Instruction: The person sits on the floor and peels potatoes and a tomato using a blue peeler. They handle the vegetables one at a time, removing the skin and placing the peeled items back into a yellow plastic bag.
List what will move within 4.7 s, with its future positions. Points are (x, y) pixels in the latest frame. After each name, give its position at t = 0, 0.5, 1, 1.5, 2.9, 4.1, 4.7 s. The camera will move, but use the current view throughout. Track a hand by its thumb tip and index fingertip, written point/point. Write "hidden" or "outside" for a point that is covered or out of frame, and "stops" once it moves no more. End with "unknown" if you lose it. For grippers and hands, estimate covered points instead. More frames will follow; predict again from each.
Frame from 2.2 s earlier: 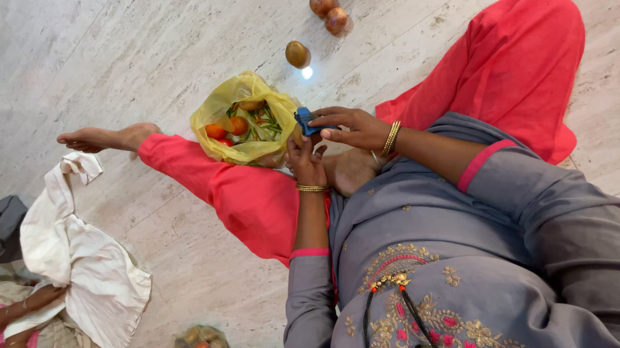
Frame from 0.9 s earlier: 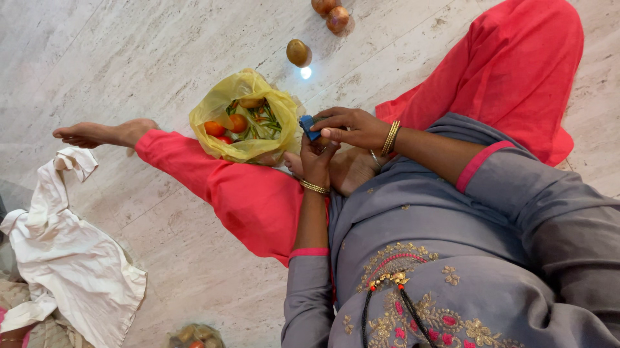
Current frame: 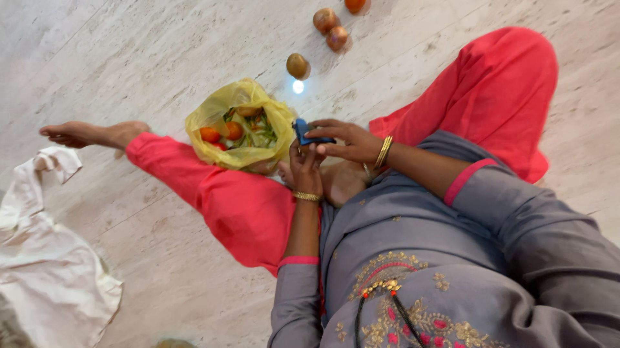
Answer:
small folded blue cloth: (304, 132) (320, 143) (312, 120) (305, 71) (308, 49) (301, 132) (318, 137)
large oval potato: hidden (288, 141) (298, 136) (284, 96) (264, 94) stops
medium yellow-brown potato: (248, 110) (248, 110) (248, 110) (248, 110) (234, 118) (317, 132) (321, 133)
left hand: (311, 147)/(303, 137) (287, 140)/(287, 136) (307, 135)/(297, 122) (236, 119)/(225, 116) (242, 115)/(221, 116) (309, 135)/(311, 120) (310, 131)/(324, 119)
right hand: (321, 150)/(307, 136) (327, 143)/(320, 136) (310, 137)/(310, 120) (300, 85)/(303, 71) (307, 43)/(305, 36) (308, 135)/(301, 122) (318, 139)/(305, 115)

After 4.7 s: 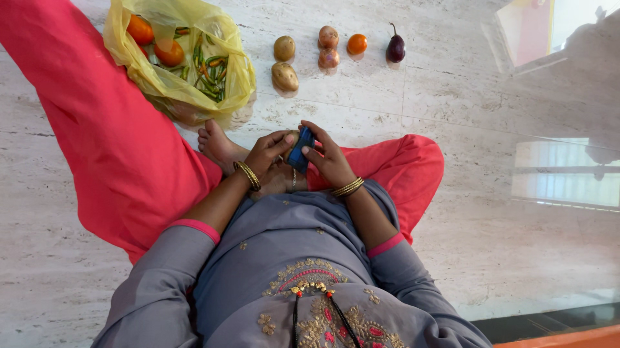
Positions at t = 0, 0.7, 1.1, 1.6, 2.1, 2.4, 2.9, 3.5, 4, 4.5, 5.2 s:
small folded blue cloth: (301, 149) (300, 150) (291, 133) (296, 132) (307, 130) (294, 131) (303, 135) (304, 137) (303, 130) (298, 133) (299, 138)
medium yellow-brown potato: (290, 145) (292, 139) (287, 131) (286, 132) (296, 141) (284, 129) (286, 131) (291, 134) (295, 141) (287, 136) (284, 133)
left hand: (290, 137)/(299, 135) (288, 134)/(299, 136) (281, 127)/(290, 127) (283, 129)/(287, 128) (294, 143)/(296, 130) (282, 130)/(282, 115) (284, 131)/(283, 114) (291, 144)/(288, 117) (294, 149)/(294, 123) (292, 145)/(288, 118) (290, 140)/(285, 119)
right hand: (302, 151)/(302, 123) (300, 147)/(301, 134) (301, 149)/(293, 133) (302, 145)/(300, 129) (312, 135)/(309, 124) (302, 144)/(299, 131) (307, 137)/(307, 126) (309, 139)/(307, 129) (310, 137)/(307, 124) (305, 144)/(302, 129) (304, 144)/(304, 130)

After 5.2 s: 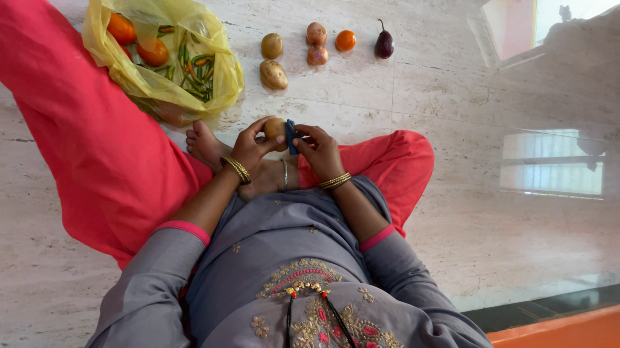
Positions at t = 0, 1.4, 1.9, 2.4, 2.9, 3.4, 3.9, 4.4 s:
small folded blue cloth: (291, 136) (284, 134) (294, 125) (289, 127) (284, 133) (281, 127) (275, 142) (277, 138)
medium yellow-brown potato: (275, 131) (271, 124) (283, 134) (276, 135) (268, 127) (271, 140) (258, 133) (260, 135)
left hand: (281, 139)/(276, 117) (277, 131)/(273, 112) (282, 141)/(279, 118) (276, 133)/(276, 120) (270, 132)/(267, 113) (275, 152)/(271, 125) (266, 143)/(259, 117) (262, 141)/(256, 119)
right hand: (296, 142)/(295, 128) (286, 145)/(284, 128) (300, 131)/(298, 121) (293, 137)/(293, 123) (288, 138)/(288, 125) (286, 134)/(285, 125) (277, 147)/(278, 134) (279, 142)/(279, 133)

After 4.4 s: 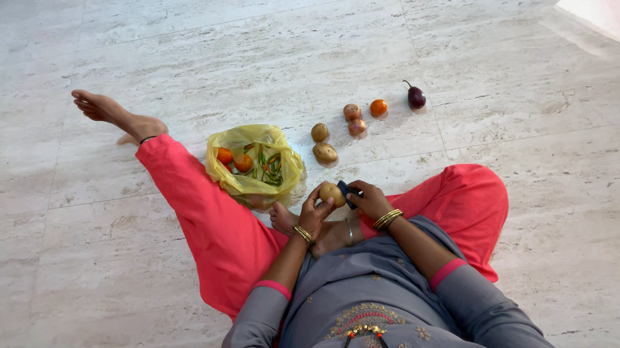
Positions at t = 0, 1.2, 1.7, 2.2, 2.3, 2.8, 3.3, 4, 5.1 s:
left hand: (332, 199)/(327, 183) (334, 196)/(333, 186) (329, 192)/(321, 177) (338, 201)/(332, 180) (335, 195)/(326, 177) (344, 202)/(341, 184) (333, 191)/(327, 176) (333, 189)/(328, 176) (329, 185)/(334, 187)

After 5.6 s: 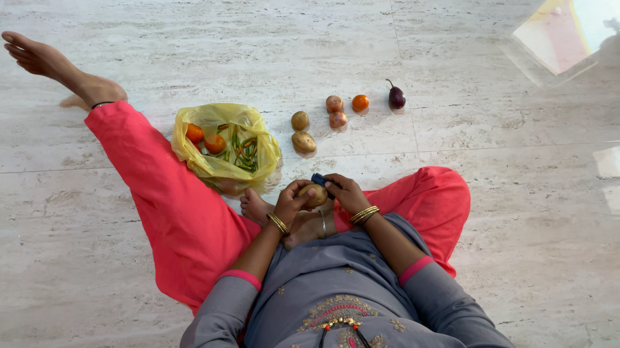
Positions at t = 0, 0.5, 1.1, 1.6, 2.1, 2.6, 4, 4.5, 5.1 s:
medium yellow-brown potato: (313, 195) (304, 187) (317, 196) (306, 187) (322, 193) (313, 180) (319, 192) (307, 185) (313, 190)
left hand: (311, 189)/(312, 184) (304, 182)/(304, 175) (322, 201)/(319, 185) (313, 190)/(308, 176) (322, 201)/(321, 183) (314, 187)/(310, 172) (321, 196)/(323, 184) (308, 188)/(306, 173) (313, 197)/(310, 172)
right hand: (326, 184)/(323, 180) (322, 191)/(325, 181) (328, 184)/(327, 177) (318, 195)/(320, 186) (333, 180)/(333, 174) (327, 189)/(331, 181) (329, 186)/(328, 177) (325, 195)/(327, 185) (330, 189)/(330, 182)

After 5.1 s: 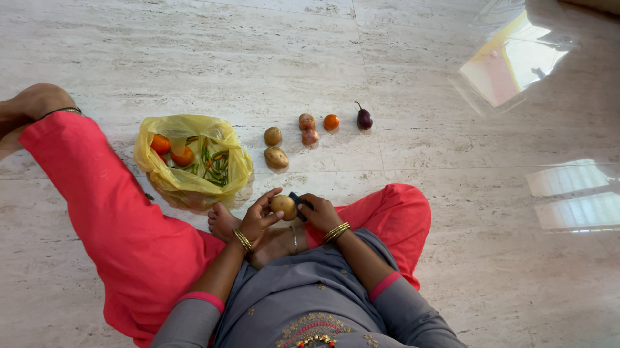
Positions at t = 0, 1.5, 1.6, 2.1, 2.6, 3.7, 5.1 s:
left hand: (283, 214)/(280, 189) (286, 210)/(280, 198) (287, 214)/(283, 201) (281, 204)/(279, 189) (280, 210)/(287, 202) (280, 207)/(282, 197) (273, 201)/(278, 195)

